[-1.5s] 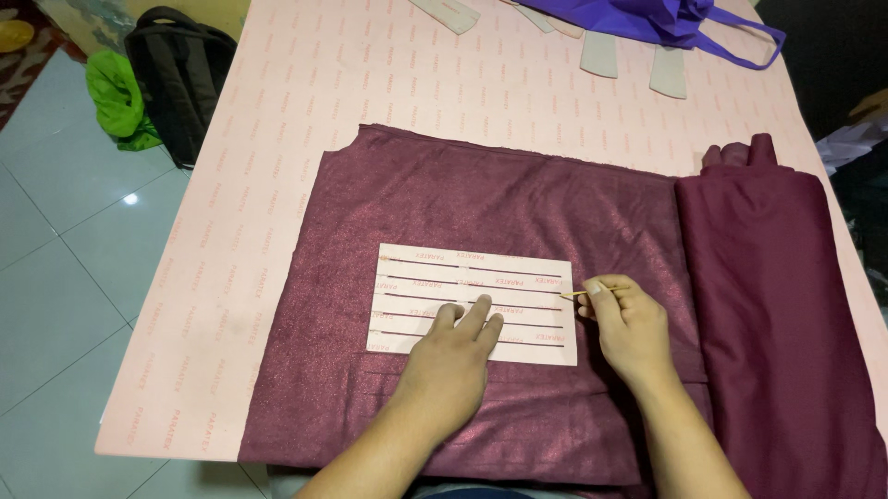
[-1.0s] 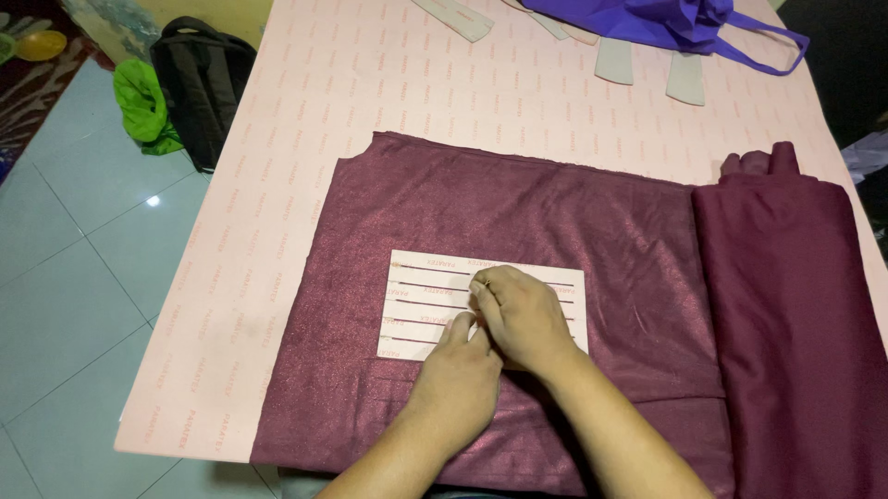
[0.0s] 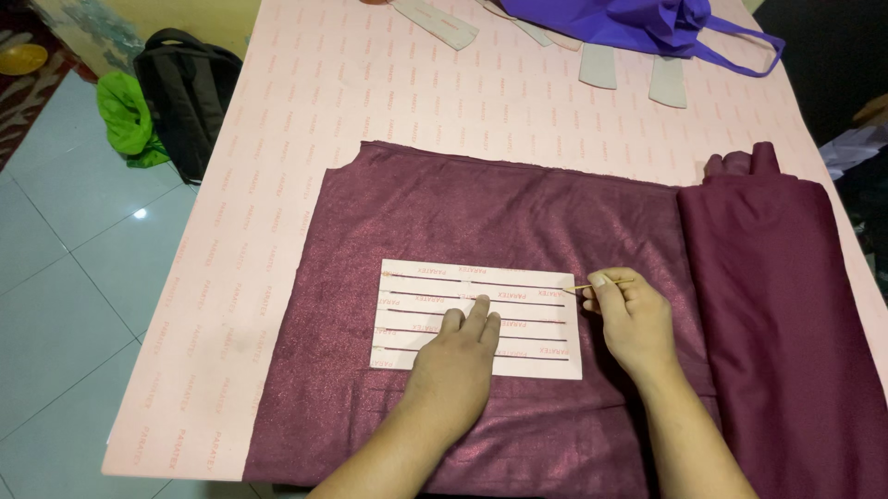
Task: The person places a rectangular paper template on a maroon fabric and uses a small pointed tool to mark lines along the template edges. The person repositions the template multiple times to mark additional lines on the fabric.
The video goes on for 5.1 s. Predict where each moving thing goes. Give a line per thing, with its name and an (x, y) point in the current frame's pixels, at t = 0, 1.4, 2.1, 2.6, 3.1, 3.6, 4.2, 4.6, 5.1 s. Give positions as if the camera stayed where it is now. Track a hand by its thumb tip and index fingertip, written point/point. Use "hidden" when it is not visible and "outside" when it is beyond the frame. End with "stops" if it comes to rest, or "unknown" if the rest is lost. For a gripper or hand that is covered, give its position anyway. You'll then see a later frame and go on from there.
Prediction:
small pointed marking tool: (590, 284) (522, 262) (456, 265) (434, 266) (423, 261) (459, 281) (486, 278) (417, 278) (447, 294)
left hand: (472, 362)/(488, 311) (486, 363)/(495, 318) (501, 353)/(489, 352) (500, 358)/(490, 360) (492, 359)/(481, 368) (500, 364)/(486, 353) (502, 363)/(488, 346) (491, 362)/(489, 336) (482, 376)/(479, 363)
right hand: (597, 278)/(590, 280) (518, 255)/(518, 257) (459, 261)/(462, 261) (441, 256)/(445, 258) (424, 255)/(429, 255) (459, 278)/(464, 277) (479, 272)/(485, 274) (421, 271)/(421, 268) (446, 295)/(448, 288)

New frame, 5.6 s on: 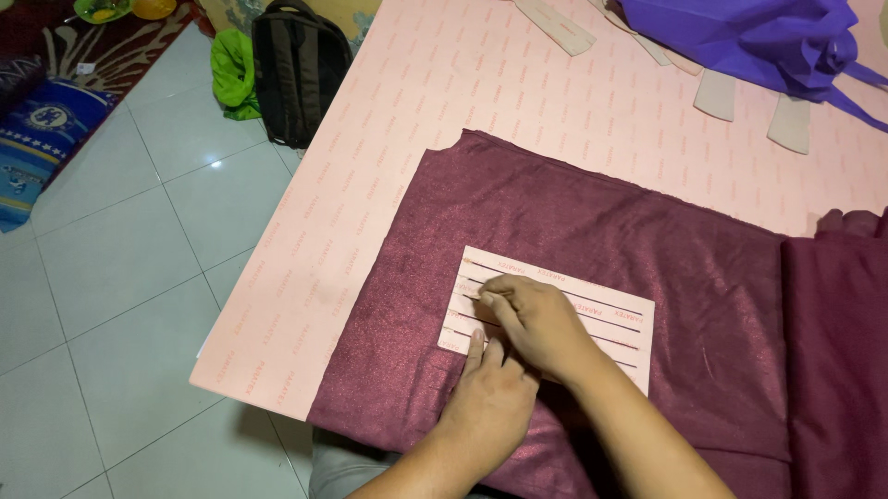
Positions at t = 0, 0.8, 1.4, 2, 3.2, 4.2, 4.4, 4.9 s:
small pointed marking tool: (486, 295) (550, 316) (471, 309) (482, 315) (549, 342) (557, 340) (597, 355) (636, 383)
left hand: (525, 397)/(524, 379) (527, 393)/(530, 342) (518, 407)/(518, 379) (524, 408)/(522, 379) (512, 411)/(515, 364) (510, 407)/(514, 360) (508, 398)/(510, 357) (425, 328)/(410, 296)
right hand: (490, 295)/(490, 290) (556, 315)/(552, 311) (477, 313)/(475, 309) (491, 314)/(489, 310) (546, 340)/(545, 336) (556, 337)/(551, 339) (604, 333)/(584, 331) (629, 381)/(623, 358)

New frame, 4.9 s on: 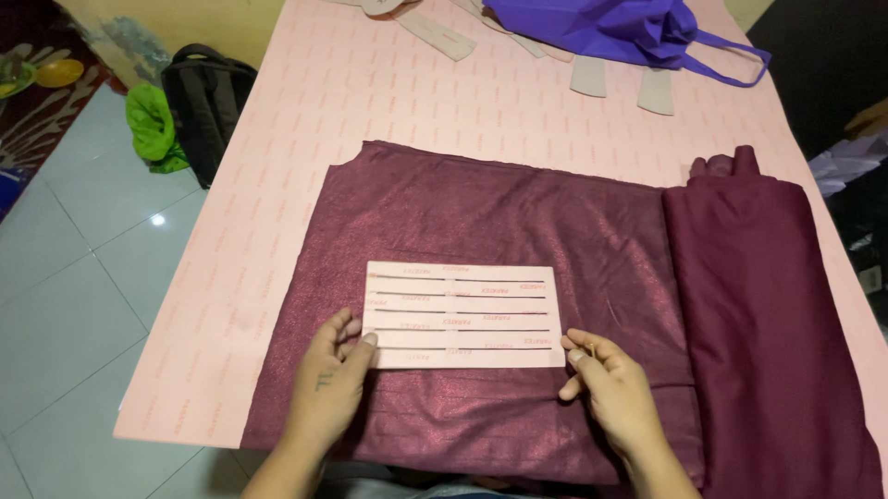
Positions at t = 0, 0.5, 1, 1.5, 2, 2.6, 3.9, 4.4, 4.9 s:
slotted rectangular paper template: (462, 316) (397, 273) (486, 216) (488, 234) (488, 234) (488, 234) (488, 234) (454, 268) (449, 267)
small pointed marking tool: (583, 352) (624, 359) (623, 365) (846, 368) (831, 427) (668, 338) hidden (569, 338) (565, 327)
partly rolled maroon fabric: (562, 316) (562, 316) (562, 316) (556, 332) (536, 344) (539, 364) (515, 372) (553, 359) (553, 359)
left hand: (371, 341)/(354, 313) (298, 309)/(295, 289) (368, 233)/(347, 206) (287, 323)/(249, 298) (238, 371)/(222, 358) (347, 338)/(323, 299) (332, 341)/(317, 303) (329, 309)/(328, 282) (349, 307)/(352, 281)
right hand: (575, 351)/(568, 331) (619, 359)/(621, 345) (616, 364)/(618, 350) (786, 348)/(852, 368) (786, 407)/(800, 420) (633, 357)/(680, 316) (797, 351)/(806, 370) (555, 339)/(557, 317) (547, 326)/(552, 302)

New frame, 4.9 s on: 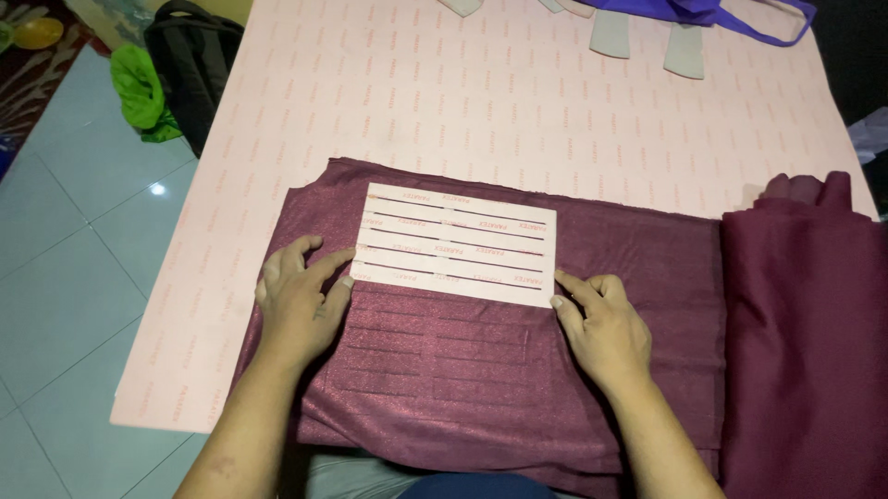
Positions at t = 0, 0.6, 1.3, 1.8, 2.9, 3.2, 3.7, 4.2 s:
small pointed marking tool: (573, 302) (583, 301) (582, 325) (578, 330) (571, 383) (579, 398) (572, 395) (572, 396)
left hand: (349, 284)/(352, 257) (353, 285)/(356, 263) (346, 291)/(347, 268) (338, 289)/(345, 265) (341, 284)/(330, 260) (432, 400)/(426, 371) outside outside
right hand: (555, 302)/(560, 277) (566, 303)/(569, 275) (569, 327)/(561, 302) (566, 333)/(554, 302) (550, 370)/(558, 347) (558, 377)/(564, 356) (552, 376)/(559, 360) (553, 375)/(560, 362)

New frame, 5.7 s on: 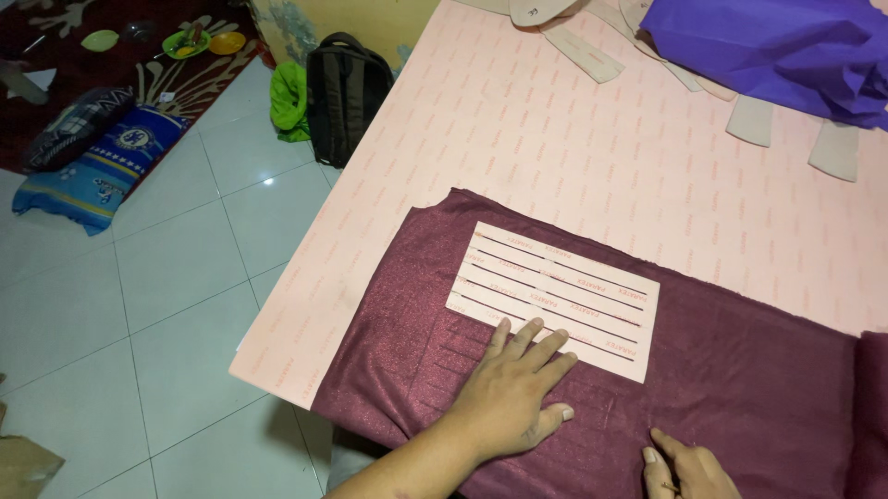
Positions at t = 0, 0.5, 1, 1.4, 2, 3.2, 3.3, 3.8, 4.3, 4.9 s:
small pointed marking tool: (670, 484) (678, 477) (667, 479) (653, 493) (697, 422) (675, 319) (676, 318) (626, 293) (578, 268) (569, 268)
left hand: (571, 416)/(571, 357) (573, 409)/(575, 348) (566, 408)/(569, 345) (556, 417)/(562, 353) (581, 416)/(576, 352) (571, 412)/(570, 349) (572, 413)/(572, 350) (586, 406)/(576, 356) (585, 399)/(585, 360) (579, 400)/(580, 366)
right hand: (649, 447)/(657, 435) (658, 442)/(666, 430) (645, 449)/(654, 433) (634, 458)/(645, 441) (686, 411)/(669, 393) (655, 322)/(665, 296) (656, 322)/(666, 296) (574, 276)/(565, 281) (555, 274)/(561, 252) (552, 278)/(556, 254)

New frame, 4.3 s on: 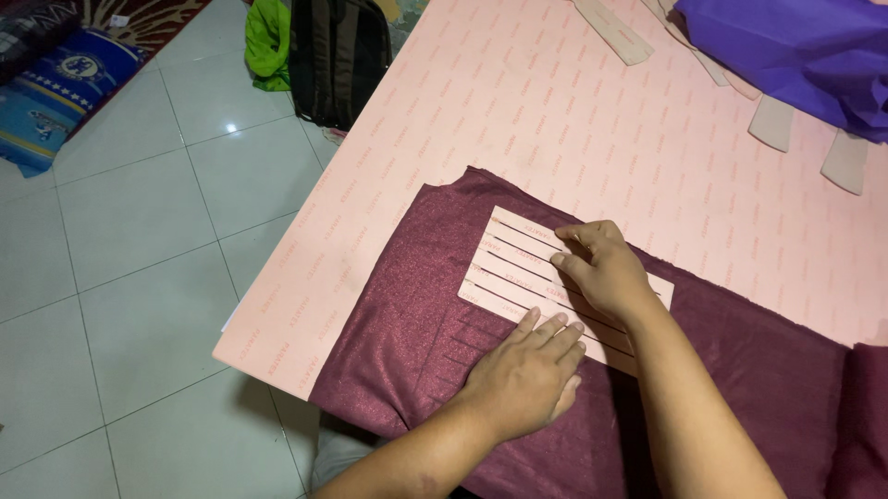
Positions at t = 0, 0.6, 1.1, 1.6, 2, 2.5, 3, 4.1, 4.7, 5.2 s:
small pointed marking tool: (576, 252) (567, 252) (607, 264) (660, 401) (640, 408) (654, 397) (481, 276) (495, 239) (508, 208) (504, 223)
left hand: (575, 383)/(576, 345) (569, 384)/(571, 349) (559, 366)/(565, 343) (536, 345)/(534, 306) (526, 342)/(527, 303) (537, 346)/(550, 305) (555, 351)/(554, 316) (567, 372)/(548, 363) (566, 371)/(548, 361) (563, 361)/(555, 348)
right hand: (553, 256)/(559, 234) (549, 260)/(554, 236) (594, 268)/(596, 248) (645, 395)/(640, 377) (626, 402)/(620, 373) (637, 391)/(633, 366) (492, 275)/(488, 278) (489, 243)/(495, 243) (502, 212)/(508, 211) (499, 222)/(506, 223)

